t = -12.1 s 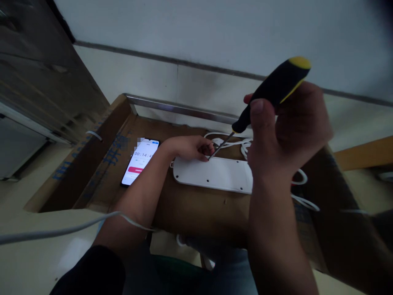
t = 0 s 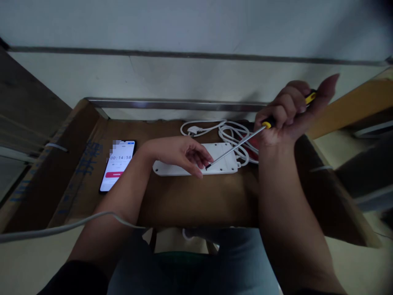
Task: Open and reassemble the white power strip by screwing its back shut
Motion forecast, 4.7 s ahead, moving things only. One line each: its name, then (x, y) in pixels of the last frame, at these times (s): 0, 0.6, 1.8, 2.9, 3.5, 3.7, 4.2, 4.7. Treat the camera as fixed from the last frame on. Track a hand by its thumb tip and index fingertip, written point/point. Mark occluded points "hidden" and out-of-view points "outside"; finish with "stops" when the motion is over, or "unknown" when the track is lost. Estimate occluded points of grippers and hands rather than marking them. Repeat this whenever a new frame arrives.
black and yellow screwdriver: (271, 122) (270, 121) (271, 120) (260, 114) (195, 93) (192, 94) (149, 66) (109, 70)
small metal screw: (207, 167) (202, 163) (203, 163) (194, 155) (167, 148) (167, 148) (162, 150) hidden
left hand: (200, 179)/(212, 165) (207, 170)/(203, 170) (208, 169)/(200, 168) (178, 88)/(181, 112) (145, 81)/(156, 98) (149, 81)/(160, 99) (153, 81)/(161, 102) (114, 70)/(161, 92)
right hand: (333, 85)/(262, 90) (255, 100)/(263, 102) (275, 103)/(274, 97) (315, 60)/(294, 85) (215, 26)/(210, 57) (209, 29)/(204, 58) outside/(149, 38) (58, 20)/(119, 55)

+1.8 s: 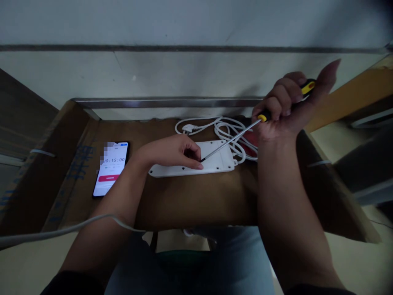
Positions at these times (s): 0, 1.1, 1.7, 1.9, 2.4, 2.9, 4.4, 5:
black and yellow screwdriver: (266, 115) (255, 110) (186, 90) (182, 91) (129, 62) (79, 68) (106, 67) (105, 75)
small metal screw: (200, 161) (191, 154) (162, 147) (162, 148) (157, 150) hidden hidden hidden
left hand: (203, 170)/(195, 168) (167, 85)/(173, 110) (133, 79)/(146, 97) (137, 79)/(150, 98) (141, 79)/(151, 101) (96, 69)/(148, 90) (119, 71)/(135, 96) (120, 79)/(136, 103)
right hand: (271, 97)/(269, 91) (311, 49)/(290, 77) (200, 15)/(198, 50) (194, 18)/(192, 52) unknown

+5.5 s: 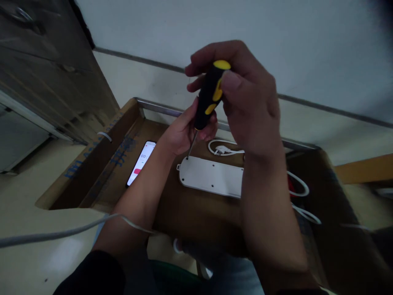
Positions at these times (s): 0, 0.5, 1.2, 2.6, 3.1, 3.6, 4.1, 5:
black and yellow screwdriver: (207, 100) (206, 102) (213, 105) (223, 107) (221, 105) (234, 105) (224, 109) (221, 104)
left hand: (196, 92)/(206, 124) (197, 92)/(206, 127) (202, 92)/(206, 128) (186, 91)/(211, 111) unknown
right hand: (210, 74)/(197, 73) (216, 81)/(191, 72) (205, 99)/(204, 78) (205, 95)/(214, 101) (197, 92)/(209, 101) (208, 95)/(212, 99) (205, 91)/(194, 103) (198, 73)/(194, 105)

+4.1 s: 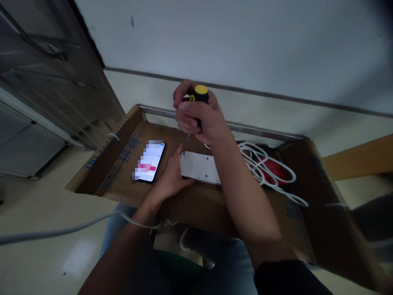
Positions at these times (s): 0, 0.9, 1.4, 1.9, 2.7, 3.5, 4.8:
black and yellow screwdriver: (196, 107) (193, 103) (197, 97) (300, 98) (308, 150) (313, 147) (321, 136)
left hand: (194, 181)/(184, 146) (194, 181)/(184, 150) (195, 180)/(184, 150) (193, 177)/(189, 151) (237, 191)/(238, 162) (240, 188)/(238, 160) (245, 188)/(243, 157)
right hand: (178, 96)/(177, 104) (170, 86)/(177, 106) (169, 65)/(188, 104) outside/(320, 64) (364, 123)/(342, 129) (345, 117)/(343, 126) (305, 124)/(337, 116)

